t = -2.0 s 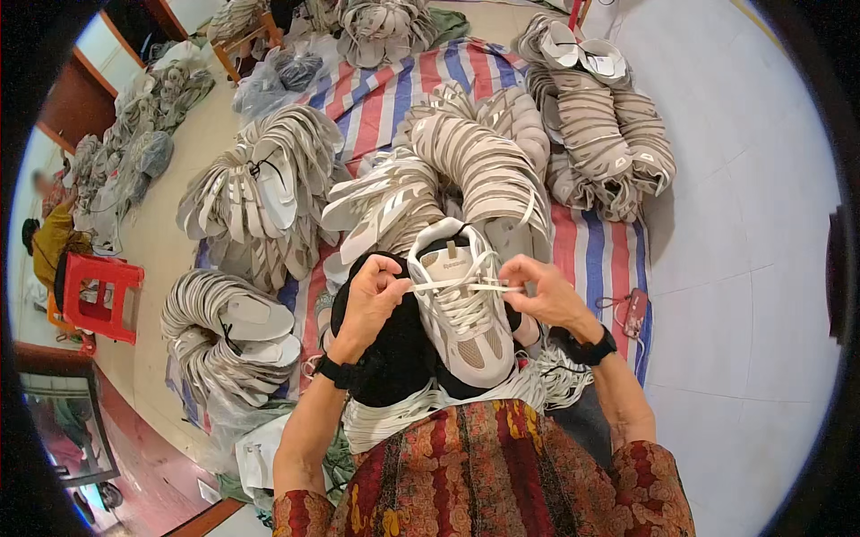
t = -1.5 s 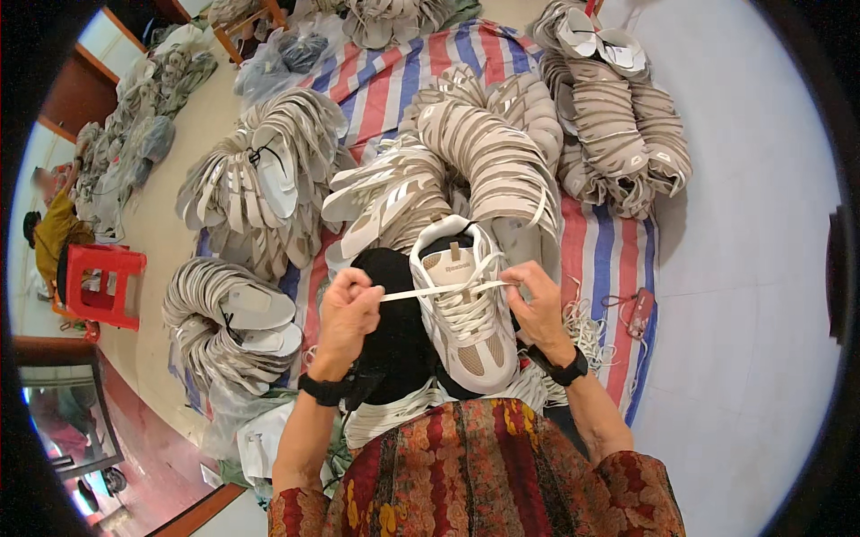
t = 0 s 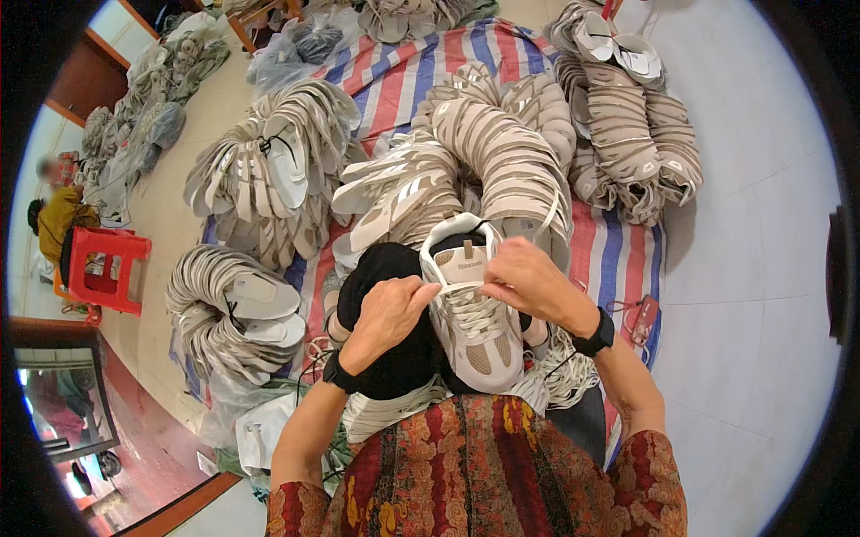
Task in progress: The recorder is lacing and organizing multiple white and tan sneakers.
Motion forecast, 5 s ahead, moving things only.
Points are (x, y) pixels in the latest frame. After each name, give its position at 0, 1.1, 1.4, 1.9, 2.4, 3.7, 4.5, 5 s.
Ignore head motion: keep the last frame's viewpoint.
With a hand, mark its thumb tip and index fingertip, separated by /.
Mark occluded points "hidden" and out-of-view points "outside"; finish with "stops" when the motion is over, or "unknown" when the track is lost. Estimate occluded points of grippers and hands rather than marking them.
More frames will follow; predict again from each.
left hand: (430, 288)/(420, 292) (256, 374)/(255, 371) (280, 306)/(282, 301) (467, 254)/(473, 258) (439, 254)/(444, 254) (434, 294)/(425, 294) (421, 306)/(412, 292) (403, 291)/(404, 285)
right hand: (489, 285)/(495, 275) (725, 252)/(722, 246) (631, 274)/(627, 259) (512, 272)/(508, 277) (507, 265)/(509, 260) (507, 248)/(509, 246) (477, 276)/(481, 268) (494, 271)/(484, 237)

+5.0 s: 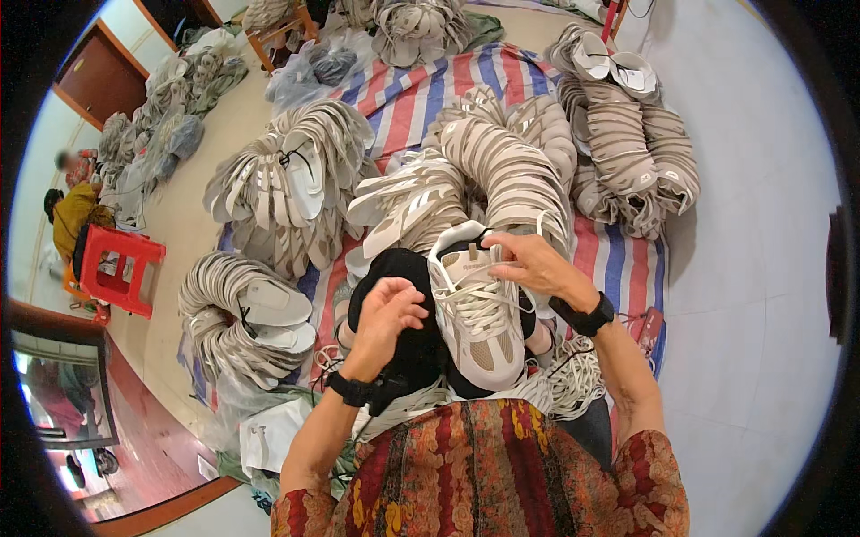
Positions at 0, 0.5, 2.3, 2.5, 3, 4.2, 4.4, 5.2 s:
left hand: (411, 291)/(412, 286) (478, 265)/(479, 261) (409, 284)/(404, 271) (379, 290)/(374, 283) (311, 370)/(314, 365) (485, 253)/(489, 259) (466, 252)/(470, 257) (434, 289)/(434, 299)
right hand: (496, 272)/(487, 242) (507, 274)/(498, 252) (576, 263)/(578, 256) (606, 257)/(606, 250) (662, 257)/(667, 242) (501, 266)/(505, 265) (504, 262)/(508, 261) (456, 284)/(448, 275)

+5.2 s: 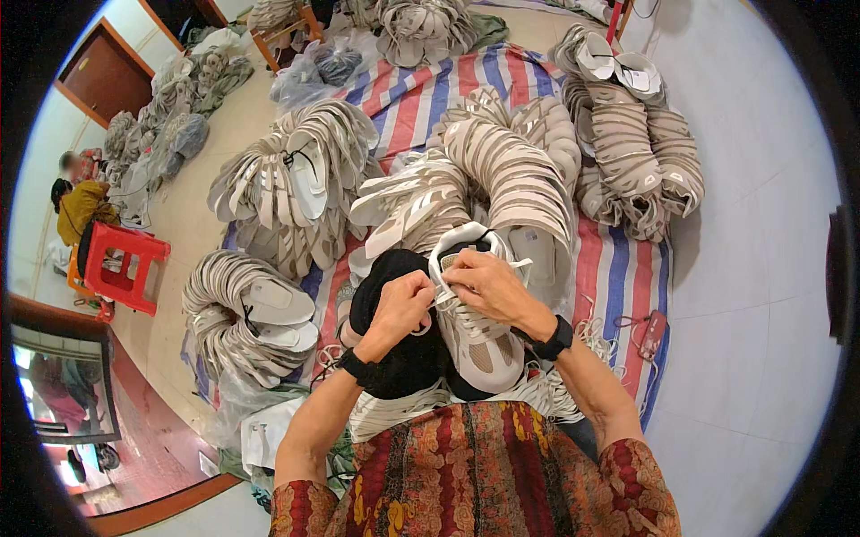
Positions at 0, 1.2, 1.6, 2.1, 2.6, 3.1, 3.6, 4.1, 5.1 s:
white and tan sneaker upper: (478, 318) (483, 314) (484, 314) (477, 311) (478, 311) (477, 313) (478, 313) (480, 312) (546, 272)
white shoelace: (470, 315) (481, 295) (482, 300) (472, 291) (473, 293) (473, 297) (473, 296) hidden hidden
tied bundle of shoe uppers: (468, 175) (468, 175) (468, 175) (468, 175) (468, 175) (468, 175) (468, 175) (468, 175) (483, 189)
left hand: (434, 290)/(435, 301) (455, 267)/(452, 264) (486, 269)/(485, 266) (376, 250)/(370, 250) (431, 318)/(442, 291) (446, 317)/(445, 307) (409, 282)/(407, 245) (481, 204)/(475, 179) (516, 209)/(537, 192)
right hand: (456, 286)/(448, 276) (509, 261)/(503, 234) (501, 270)/(487, 247) (492, 255)/(485, 248) (512, 294)/(497, 277) (507, 322)/(513, 313) (484, 272)/(489, 260) (452, 271)/(470, 273) (571, 268)/(569, 253)

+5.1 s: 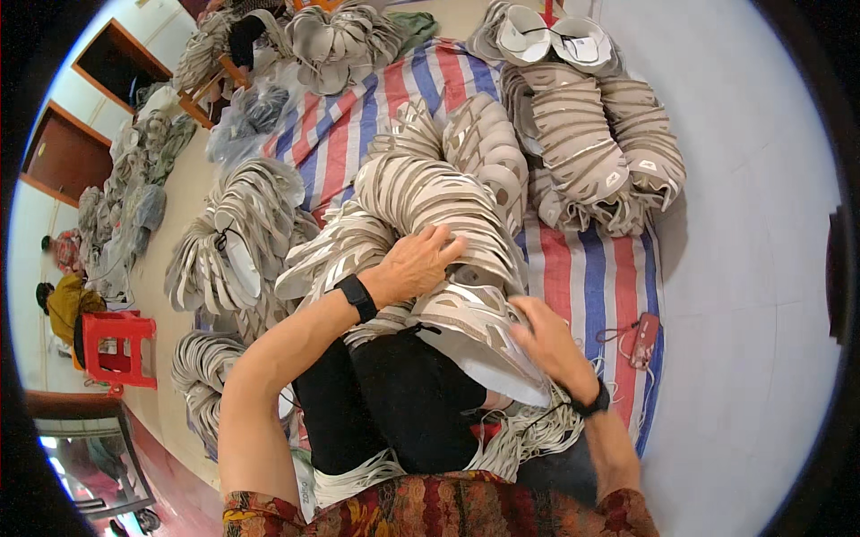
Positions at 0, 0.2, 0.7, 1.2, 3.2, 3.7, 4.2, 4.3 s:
white and tan sneaker upper: (481, 338) (474, 332) (486, 322) (482, 272) (426, 452) (440, 436) stops
tied bundle of shoe uppers: (410, 235) (399, 235) (406, 236) (399, 237) (376, 327) (384, 305) (387, 295) (390, 295)
left hand: (439, 265)/(460, 240) (439, 271)/(461, 245) (306, 315)/(310, 299) (315, 454)/(314, 437) (368, 417)/(363, 384) (385, 431)/(386, 410) (402, 458)/(389, 422) (396, 437)/(382, 407)
right hand: (509, 332)/(511, 306) (513, 347)/(530, 303) (520, 314)/(517, 292) (507, 237)/(524, 230) (489, 417)/(508, 420) (379, 385)/(397, 368) (384, 387)/(394, 371) (383, 395)/(390, 376)

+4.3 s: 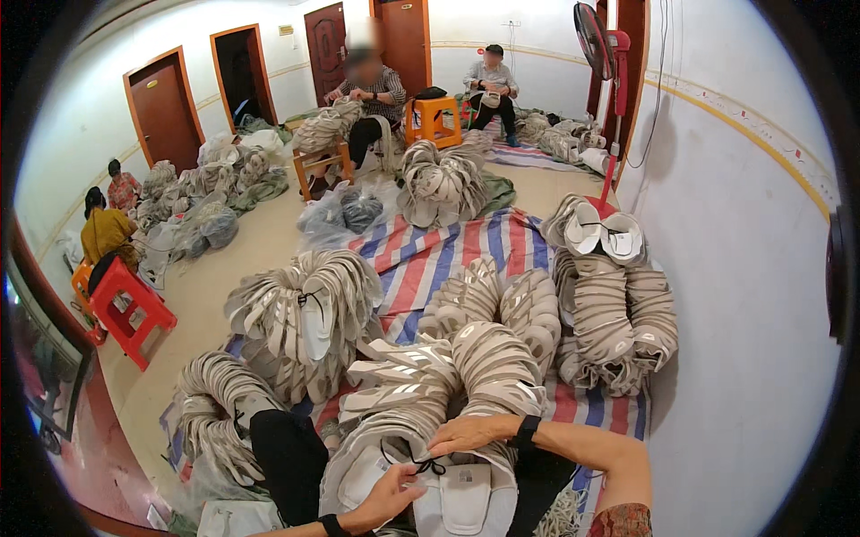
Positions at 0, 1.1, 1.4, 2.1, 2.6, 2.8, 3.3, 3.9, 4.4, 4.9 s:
white and tan sneaker upper: (465, 497) (447, 479) (421, 419) (173, 346) (192, 470) (180, 485) hidden hidden hidden hidden
tied bundle of shoe uppers: (449, 393) (443, 396) (408, 374) (238, 342) (218, 434) (224, 451) (211, 436) (212, 443) (212, 435) (223, 419)
left hand: (428, 491)/(418, 470) (418, 400)/(426, 404) (400, 318)/(408, 324) (165, 236)/(169, 244) (182, 397)/(179, 406) (190, 430)/(179, 431) (150, 392)/(146, 379) (241, 516)/(247, 517) (207, 487)/(221, 485) (219, 447)/(229, 461)
right hand: (434, 454)/(432, 450) (536, 384)/(546, 371) (531, 370)/(516, 365) (594, 373)/(587, 364) (577, 382)/(571, 382) (551, 385)/(547, 384) (547, 392)/(549, 390) (514, 370)/(521, 358) (311, 414)/(313, 409) (363, 430)/(365, 424)

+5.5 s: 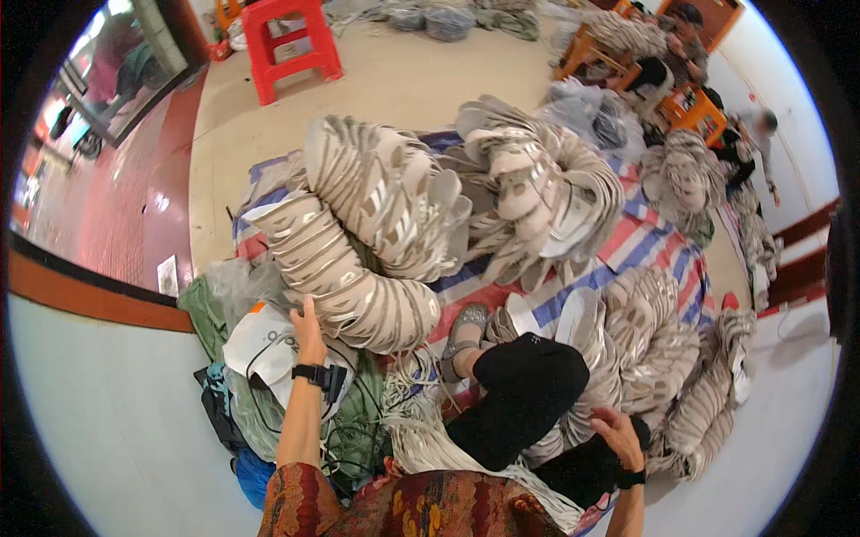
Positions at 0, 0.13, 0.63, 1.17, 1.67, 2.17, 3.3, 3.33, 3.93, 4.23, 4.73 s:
left hand: (311, 295)/(303, 302) (345, 302)/(302, 291) (357, 292)/(312, 272) (472, 342)/(457, 296) (538, 391)/(570, 359) (542, 400)/(562, 370) (541, 390)/(565, 364) (541, 390)/(565, 365) (540, 389)/(563, 366) (540, 391)/(564, 367) (538, 383)/(564, 361)
right hand: (592, 424)/(591, 414) (599, 444)/(600, 436) (589, 480)/(594, 466) (659, 525)/(666, 511) (662, 494)/(663, 487) (635, 473)/(629, 464) (634, 484)/(641, 467) (635, 483)/(642, 466) (632, 485)/(636, 470) (647, 476)/(645, 466) (658, 445)/(658, 442)

